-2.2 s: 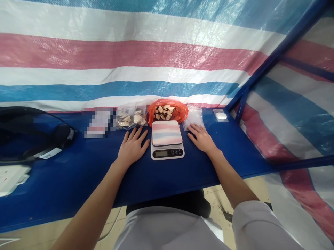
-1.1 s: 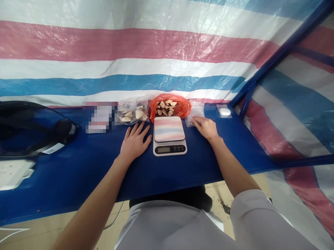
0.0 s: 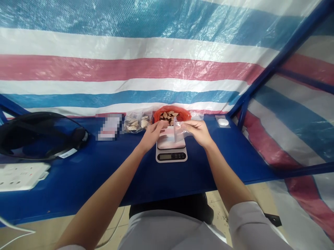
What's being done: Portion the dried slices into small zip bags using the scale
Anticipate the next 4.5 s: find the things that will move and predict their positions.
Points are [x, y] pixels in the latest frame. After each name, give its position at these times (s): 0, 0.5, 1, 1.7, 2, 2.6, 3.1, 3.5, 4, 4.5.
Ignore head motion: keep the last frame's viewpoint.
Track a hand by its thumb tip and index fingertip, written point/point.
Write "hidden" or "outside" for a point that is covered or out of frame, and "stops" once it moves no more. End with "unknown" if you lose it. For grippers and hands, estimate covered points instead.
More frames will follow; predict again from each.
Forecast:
small clear zip bag: [173, 132] [169, 128] [157, 132] [160, 131] [158, 133] [158, 131] [159, 129] [160, 129] [164, 127] [166, 126]
left hand: [164, 121]/[169, 124] [163, 123]/[163, 123] [158, 121]/[159, 122] [161, 113]/[158, 124] [161, 116]/[159, 123] [166, 120]/[163, 126] [169, 122]/[166, 128] [167, 122]/[164, 128] [164, 122]/[162, 120] [175, 135]/[167, 109]
right hand: [181, 126]/[178, 125] [179, 122]/[176, 123] [163, 117]/[160, 117] [166, 117]/[166, 120] [164, 122]/[163, 122] [164, 119]/[165, 124] [166, 124]/[167, 128] [168, 125]/[169, 128] [170, 121]/[172, 125] [169, 122]/[170, 125]

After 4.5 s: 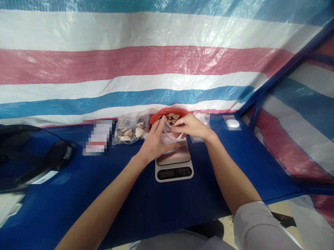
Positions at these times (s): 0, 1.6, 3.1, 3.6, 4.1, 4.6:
small clear zip bag: [167, 137] [165, 136] [157, 133] [151, 130] stops
left hand: [178, 145]/[167, 115] [175, 138]/[166, 118] [167, 129]/[159, 118] [160, 124]/[154, 118] stops
right hand: [170, 131]/[172, 135] [164, 132]/[163, 134] [178, 119]/[173, 118] [163, 118]/[163, 118] stops

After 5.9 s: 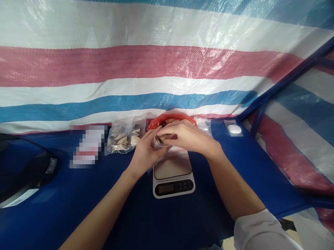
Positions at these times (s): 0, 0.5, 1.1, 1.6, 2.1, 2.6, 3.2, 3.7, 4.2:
handful of tan dried slices: hidden hidden hidden [172, 132] [169, 129] [165, 135] [158, 141] hidden hidden
left hand: [170, 144]/[166, 131] [169, 141]/[160, 125] [167, 139]/[159, 124] [167, 139]/[158, 125] [167, 139]/[159, 125] [170, 143]/[166, 130] [169, 144]/[166, 133] [170, 144]/[163, 126] [170, 149]/[166, 128]
right hand: [165, 139]/[160, 146] [175, 130]/[168, 129] [172, 133]/[171, 131] [171, 133]/[172, 132] [172, 128]/[168, 127] [164, 132]/[162, 132] [159, 141]/[154, 144] [167, 135]/[168, 137] [168, 136]/[172, 141]

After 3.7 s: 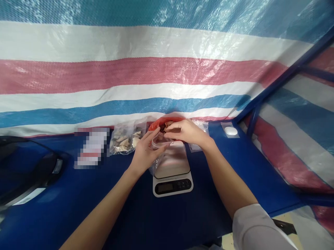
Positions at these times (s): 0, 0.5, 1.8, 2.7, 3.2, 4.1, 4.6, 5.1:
small clear zip bag: [160, 149] [162, 148] [152, 143] [158, 149] [158, 148] [173, 152] stops
left hand: [169, 145]/[162, 128] [169, 149]/[165, 129] [162, 140]/[157, 130] [169, 148]/[166, 131] [168, 145]/[164, 129] [168, 161]/[167, 144] [161, 161]/[161, 147] [149, 168]/[147, 154]
right hand: [166, 136]/[167, 139] [167, 137]/[171, 141] [166, 133]/[165, 133] [165, 142]/[165, 150] [159, 141]/[157, 144] [189, 148]/[187, 147] [198, 148]/[195, 144] [196, 158]/[193, 147]

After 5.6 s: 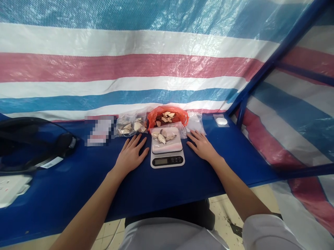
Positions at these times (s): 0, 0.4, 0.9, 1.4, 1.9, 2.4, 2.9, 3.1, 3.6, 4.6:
left hand: [148, 149]/[147, 138] [148, 148]/[146, 138] [155, 141]/[157, 131] [159, 140]/[160, 132] [168, 123]/[169, 121] [169, 127]/[171, 125] [162, 120]/[159, 122] [163, 120]/[161, 125] [160, 119]/[160, 122] [162, 122]/[161, 126]
right hand: [188, 142]/[186, 134] [188, 142]/[186, 135] [182, 132]/[182, 127] [181, 135]/[181, 132] [177, 130]/[176, 128] [175, 125]/[172, 124] [177, 117]/[177, 116] [172, 121]/[171, 122] [178, 120]/[178, 123] [176, 120]/[176, 123]

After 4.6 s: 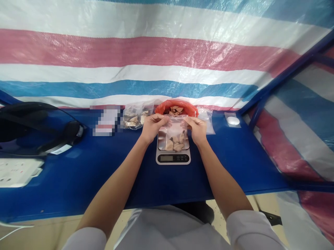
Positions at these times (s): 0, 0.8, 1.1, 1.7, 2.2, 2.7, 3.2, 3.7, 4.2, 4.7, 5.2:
left hand: [171, 118]/[168, 121] [167, 117]/[167, 120] [167, 117]/[166, 119] [167, 117]/[167, 119] [169, 118]/[167, 121] [170, 120]/[169, 122] [172, 119]/[170, 121] [173, 118]/[170, 121] [173, 119]/[171, 121] [175, 122]/[174, 122] [176, 123]/[175, 123]
right hand: [185, 117]/[184, 119] [186, 117]/[185, 120] [185, 117]/[185, 119] [183, 117]/[182, 119] [182, 117]/[182, 120] [182, 118]/[181, 120] [179, 116]/[176, 118] [180, 116]/[178, 118] [180, 117]/[178, 120] [180, 119]/[178, 124] [180, 120]/[178, 126]

